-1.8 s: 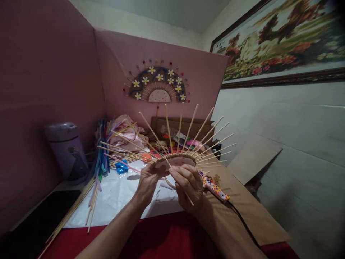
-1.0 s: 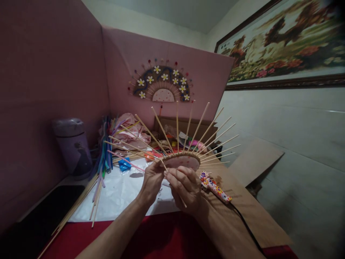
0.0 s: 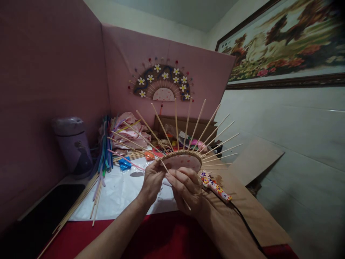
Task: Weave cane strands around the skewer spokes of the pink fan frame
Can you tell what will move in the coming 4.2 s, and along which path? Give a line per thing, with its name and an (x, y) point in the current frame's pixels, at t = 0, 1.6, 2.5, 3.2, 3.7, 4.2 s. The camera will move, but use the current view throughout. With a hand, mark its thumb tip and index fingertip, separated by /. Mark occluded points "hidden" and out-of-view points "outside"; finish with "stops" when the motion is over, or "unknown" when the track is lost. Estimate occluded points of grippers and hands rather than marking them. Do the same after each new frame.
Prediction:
pink fan frame with skewer spokes: (181, 160) (160, 143) (161, 145) (157, 143) stops
gold-handled scissors: (173, 174) (173, 174) (174, 170) (181, 169) (205, 161) (203, 169)
left hand: (172, 167)/(172, 159) (147, 148)/(146, 144) (149, 149)/(147, 147) (145, 148)/(144, 146) stops
right hand: (174, 185)/(166, 175) (179, 159)/(177, 161) (184, 181)/(181, 183) (184, 176)/(185, 169) (213, 170)/(211, 161) (210, 175)/(201, 161)

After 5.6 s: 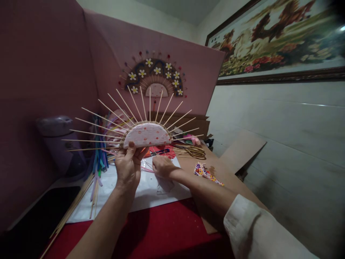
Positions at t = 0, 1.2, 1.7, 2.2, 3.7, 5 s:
pink fan frame with skewer spokes: (147, 135) (154, 153) (155, 157) (158, 159) stops
jute twine: (154, 163) (169, 182) (169, 179) (174, 169) stops
left hand: (135, 140)/(132, 137) (146, 158)/(145, 155) (149, 160)/(148, 159) (156, 162)/(154, 168) (176, 169)/(176, 169) (175, 170)/(174, 174)
right hand: (154, 166)/(154, 166) (171, 187)/(170, 185) (171, 182)/(171, 182) (175, 173)/(174, 173) (178, 169)/(176, 169) (176, 169)/(176, 170)

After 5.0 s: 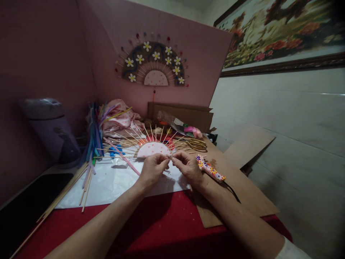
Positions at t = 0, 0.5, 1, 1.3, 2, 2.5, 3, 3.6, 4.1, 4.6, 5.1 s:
right hand: (172, 158)/(172, 161) (172, 165)/(170, 167) (171, 166)/(171, 168) (171, 164)/(171, 168) (172, 167)/(173, 170) (176, 162)/(177, 164) (174, 160)/(177, 163) (173, 163)/(174, 164) (171, 163)/(174, 166) (171, 160)/(170, 161) (172, 162)/(174, 163)

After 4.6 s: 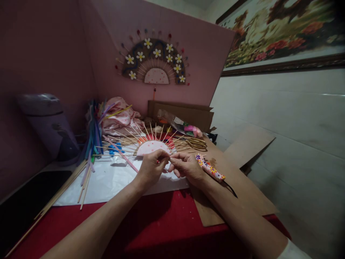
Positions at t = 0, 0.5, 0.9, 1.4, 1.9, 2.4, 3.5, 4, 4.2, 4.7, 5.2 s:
left hand: (169, 159)/(170, 160) (170, 160)/(172, 158) (166, 161)/(170, 152) (169, 161)/(171, 163) (166, 163)/(170, 165) (165, 160)/(169, 162) (170, 160)/(173, 163) (169, 160)/(172, 163) (169, 158)/(170, 160) stops
right hand: (171, 159)/(169, 160) (171, 160)/(173, 162) (173, 165)/(174, 165) (174, 163)/(175, 165) (172, 163)/(170, 165) (173, 164)/(173, 167) (172, 163)/(173, 164) (172, 164)/(173, 164) (172, 162)/(173, 162) (172, 161)/(172, 165) (173, 158)/(172, 163)

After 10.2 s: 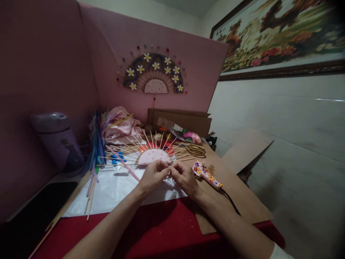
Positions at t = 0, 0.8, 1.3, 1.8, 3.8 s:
pink fan frame with skewer spokes: (154, 156) (154, 156) (154, 158) (156, 154) (147, 170)
jute twine: (170, 168) (168, 169) (169, 169) (169, 170) (186, 156)
left hand: (170, 170)/(168, 171) (168, 167)/(167, 173) (146, 164)/(150, 166) (145, 158)/(142, 159) (142, 149)/(139, 147)
right hand: (171, 169)/(172, 174) (168, 171)/(168, 176) (169, 168)/(171, 174) (169, 170)/(171, 175) (184, 155)/(186, 157)

